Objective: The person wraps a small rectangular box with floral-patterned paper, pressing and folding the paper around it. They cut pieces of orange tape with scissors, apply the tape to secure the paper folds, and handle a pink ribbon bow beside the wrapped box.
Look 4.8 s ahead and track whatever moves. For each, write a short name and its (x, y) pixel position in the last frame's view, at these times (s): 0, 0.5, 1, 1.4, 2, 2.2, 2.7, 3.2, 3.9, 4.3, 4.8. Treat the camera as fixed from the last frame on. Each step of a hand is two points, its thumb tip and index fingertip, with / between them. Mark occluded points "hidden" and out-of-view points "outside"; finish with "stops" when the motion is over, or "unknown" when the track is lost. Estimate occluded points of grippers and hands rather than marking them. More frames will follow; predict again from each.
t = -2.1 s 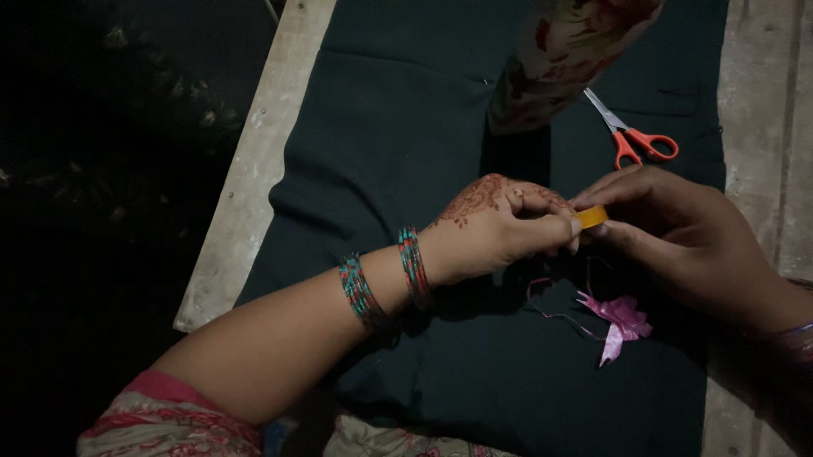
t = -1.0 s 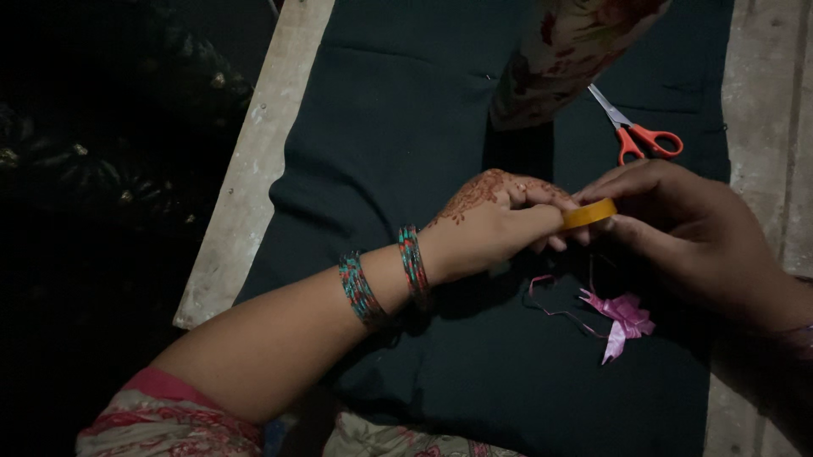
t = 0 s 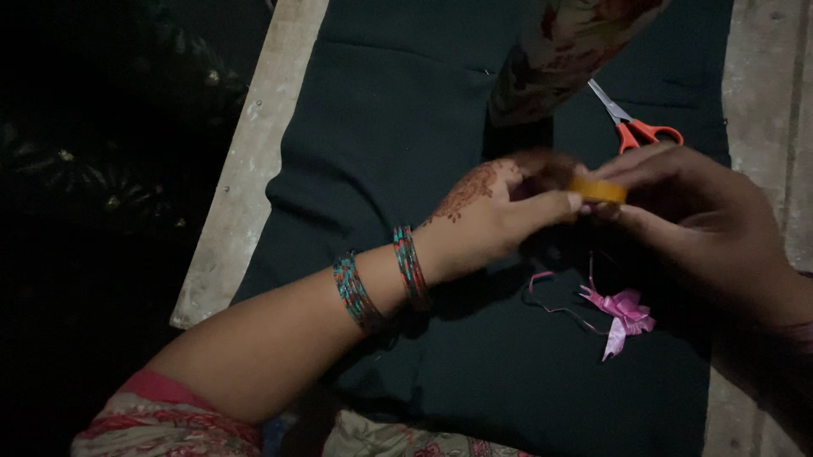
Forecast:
orange tape roll: (597, 192) (608, 194) (589, 190) (608, 221) (608, 228) (605, 233) (589, 232) (601, 222) (581, 224) (603, 214) (589, 196)
left hand: (575, 206)/(579, 207) (592, 211)/(601, 191) (574, 193)/(604, 188) (588, 224)/(601, 235) (596, 229)/(596, 250) (595, 238)/(584, 262) (596, 237)/(560, 260) (595, 234)/(587, 259) (592, 237)/(597, 242) (592, 223)/(589, 243) (604, 224)/(600, 208)
right hand: (617, 215)/(608, 182) (589, 234)/(605, 212) (625, 202)/(628, 186) (618, 230)/(608, 192) (618, 239)/(615, 199) (616, 239)/(613, 202) (616, 238)/(611, 205) (610, 233)/(610, 199) (610, 229)/(605, 200) (609, 219)/(600, 181) (635, 220)/(636, 190)

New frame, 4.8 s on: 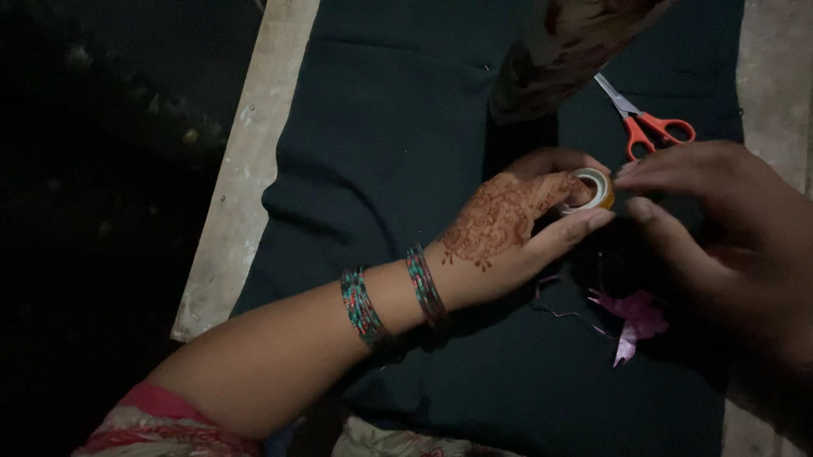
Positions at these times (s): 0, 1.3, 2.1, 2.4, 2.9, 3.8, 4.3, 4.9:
orange tape roll: (587, 192) (590, 200) (586, 225) (595, 211) (599, 200) (585, 206) (583, 223) (574, 240)
left hand: (603, 221)/(600, 203) (592, 217)/(596, 202) (593, 251)/(565, 247) (601, 231)/(581, 230) (595, 221)/(590, 213) (596, 239)/(589, 198) (594, 249)/(552, 245) (581, 255)/(603, 216)
right hand: (636, 215)/(636, 184) (621, 218)/(620, 201) (622, 231)/(621, 222) (639, 200)/(627, 196) (648, 195)/(625, 180) (613, 222)/(633, 197) (620, 226)/(617, 223) (621, 226)/(614, 218)

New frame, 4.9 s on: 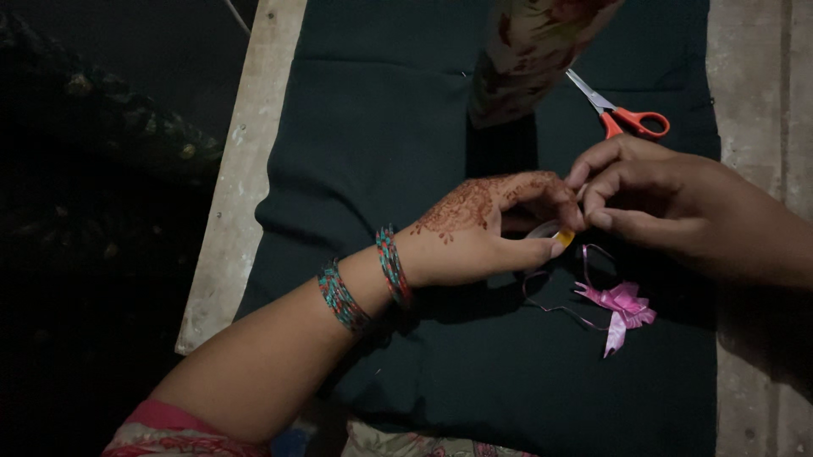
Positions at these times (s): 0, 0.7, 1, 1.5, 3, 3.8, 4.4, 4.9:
orange tape roll: (551, 237) (549, 234) (550, 232) (552, 224) (557, 226) (557, 226) (552, 228) (571, 319)
orange-handled scissors: (612, 114) (612, 114) (609, 117) (632, 159) (632, 262) (629, 261) (652, 264) (637, 226)
left hand: (557, 250)/(578, 213) (560, 250)/(588, 222) (558, 252)/(585, 219) (563, 242)/(590, 210) (556, 246)/(586, 211) (554, 247)/(584, 213) (555, 247)/(584, 197) (549, 251)/(574, 182)
right hand: (601, 223)/(594, 217) (652, 150)/(656, 126) (630, 164)/(647, 126) (654, 179)/(652, 144) (660, 305)/(629, 271) (662, 298)/(628, 271) (684, 287)/(655, 267) (674, 251)/(658, 222)

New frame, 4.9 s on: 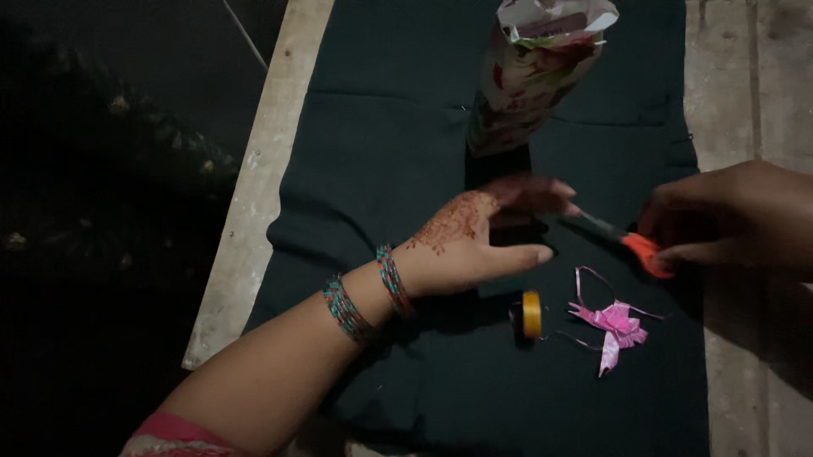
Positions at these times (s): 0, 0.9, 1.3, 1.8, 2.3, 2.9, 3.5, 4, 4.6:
box wrapped in floral paper: (531, 77) (531, 77) (531, 77) (531, 77) (531, 77) (566, 111) (489, 77) (516, 104) (521, 121)
left hand: (541, 261)/(565, 196) (504, 208)/(570, 187) (504, 200)/(578, 202) (512, 208)/(582, 202) (478, 162)/(469, 119) (487, 166)/(496, 112) (504, 176)/(508, 156) (514, 177)/(532, 173) (530, 191)/(537, 191)
right hand: (665, 264)/(649, 237) (617, 219)/(607, 203) (608, 230)/(611, 199) (605, 231)/(599, 205) (602, 246)/(594, 220) (599, 232)/(593, 213) (600, 230)/(605, 215) (592, 247)/(597, 225) (583, 235)/(578, 213)

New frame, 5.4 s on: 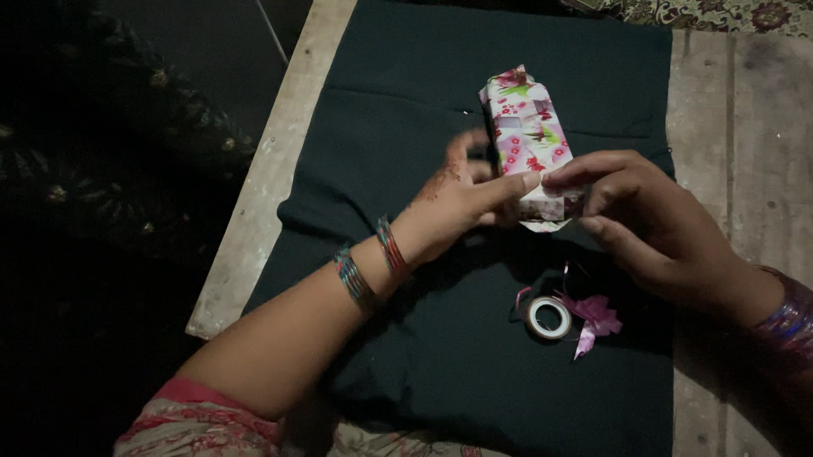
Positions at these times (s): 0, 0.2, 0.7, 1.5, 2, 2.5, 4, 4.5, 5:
left hand: (523, 182)/(488, 138) (534, 188)/(531, 145) (538, 205)/(555, 174) (534, 198)/(545, 157) (535, 190)/(560, 181) (540, 220)/(567, 177) (552, 215)/(576, 192) stops
right hand: (590, 226)/(588, 210) (592, 221)/(593, 203) (598, 217)/(596, 203) (597, 261)/(592, 230) (593, 256)/(586, 216) (596, 247)/(600, 218) (576, 226)/(587, 203) (570, 224)/(582, 197) (573, 221)/(587, 202)

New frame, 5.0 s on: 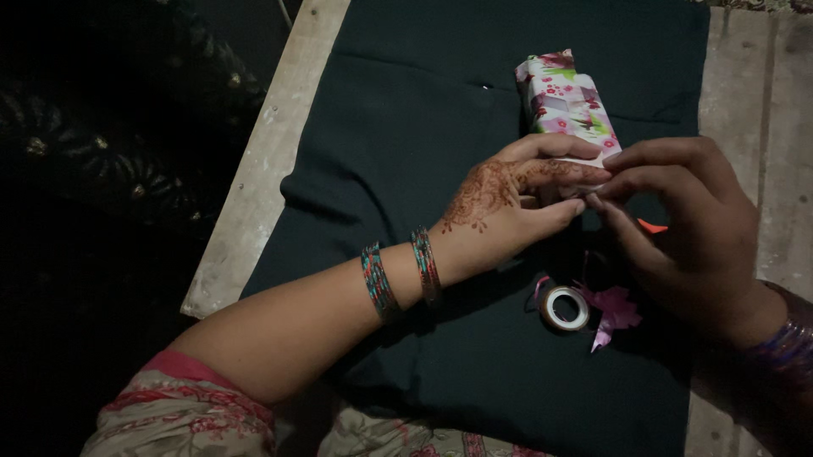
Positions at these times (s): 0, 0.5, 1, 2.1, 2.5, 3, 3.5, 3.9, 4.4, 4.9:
box wrapped in floral paper: (569, 122) (569, 121) (571, 124) (585, 118) (634, 104) (631, 164) (629, 169) (663, 236) stops
left hand: (580, 208)/(602, 180) (580, 206)/(603, 177) (581, 210)/(609, 182) (581, 232)/(607, 210) (571, 196)/(562, 83) (546, 207)/(593, 122) (546, 201)/(593, 123) (568, 224)/(629, 202) (582, 221)/(645, 222) (579, 218)/(649, 217)
right hand: (599, 209)/(620, 190) (599, 203)/(623, 163) (599, 206)/(614, 156) (612, 162)/(606, 128) (614, 198)/(623, 143) (599, 220)/(597, 190) (682, 207)/(690, 128) (709, 290)/(755, 184) (672, 288)/(704, 191) (704, 222)/(706, 191)

